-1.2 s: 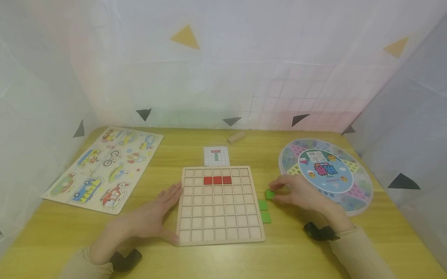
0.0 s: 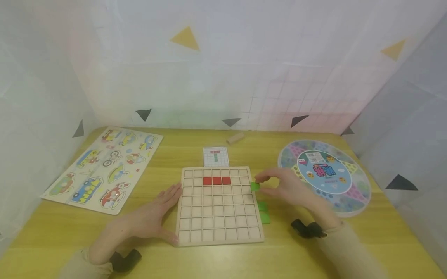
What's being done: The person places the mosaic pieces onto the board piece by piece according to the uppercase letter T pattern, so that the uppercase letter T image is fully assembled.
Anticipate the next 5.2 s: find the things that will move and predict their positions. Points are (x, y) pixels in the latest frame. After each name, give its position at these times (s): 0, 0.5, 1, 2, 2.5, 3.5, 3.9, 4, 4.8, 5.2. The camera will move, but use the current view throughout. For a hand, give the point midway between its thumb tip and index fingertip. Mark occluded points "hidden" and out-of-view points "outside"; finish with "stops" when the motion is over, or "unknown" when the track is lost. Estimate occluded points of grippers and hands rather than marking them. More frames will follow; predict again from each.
green square mosaic tile: (255, 187) (228, 181) (223, 180) (217, 187) stops
right hand: (261, 186) (234, 181) (229, 180) (222, 187) (222, 188) (222, 189) (222, 189) (222, 189) (222, 189) (235, 180)

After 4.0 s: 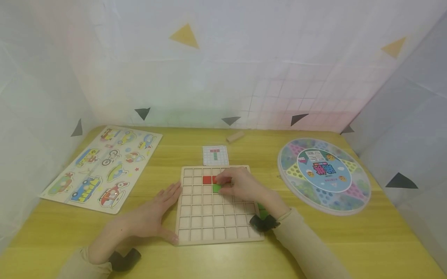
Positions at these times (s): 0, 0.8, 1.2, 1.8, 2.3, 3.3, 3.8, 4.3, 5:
green square mosaic tile: (261, 207) (261, 207) (261, 207) (261, 207) (261, 207) (262, 204) (262, 199) stops
right hand: (221, 188) (222, 188) (234, 179) (265, 188) (268, 194) (266, 202) (267, 198) stops

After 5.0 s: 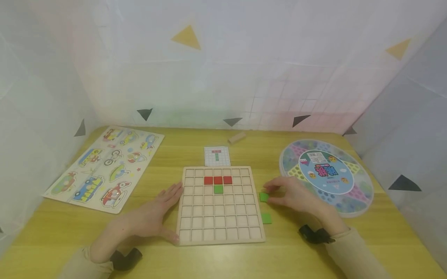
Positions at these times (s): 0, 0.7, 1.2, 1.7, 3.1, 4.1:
green square mosaic tile: (264, 197) (264, 194) (249, 190) (228, 189) (220, 196) (218, 198)
right hand: (270, 195) (271, 191) (256, 187) (235, 188) (225, 195) (224, 197)

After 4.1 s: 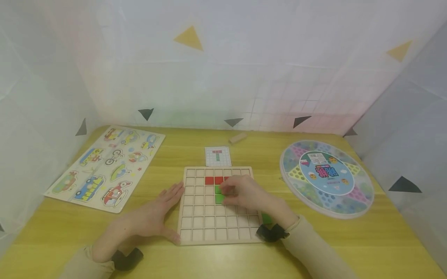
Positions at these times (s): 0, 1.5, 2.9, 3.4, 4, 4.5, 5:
green square mosaic tile: (267, 219) (267, 219) (267, 219) (267, 219) (266, 208) (266, 204) (266, 204)
right hand: (224, 197) (240, 190) (271, 204) (269, 213) (270, 208) (271, 204) (271, 203)

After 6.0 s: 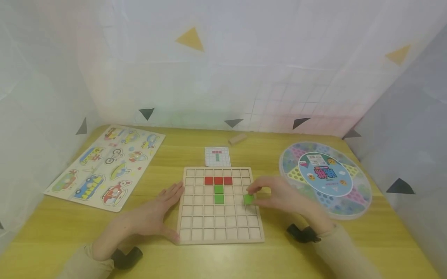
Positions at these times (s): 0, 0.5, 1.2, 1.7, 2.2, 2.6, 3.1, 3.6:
green square mosaic tile: (249, 199) (231, 197) (221, 200) (219, 204) (219, 209) stops
right hand: (254, 198) (237, 196) (226, 198) (224, 205) stops

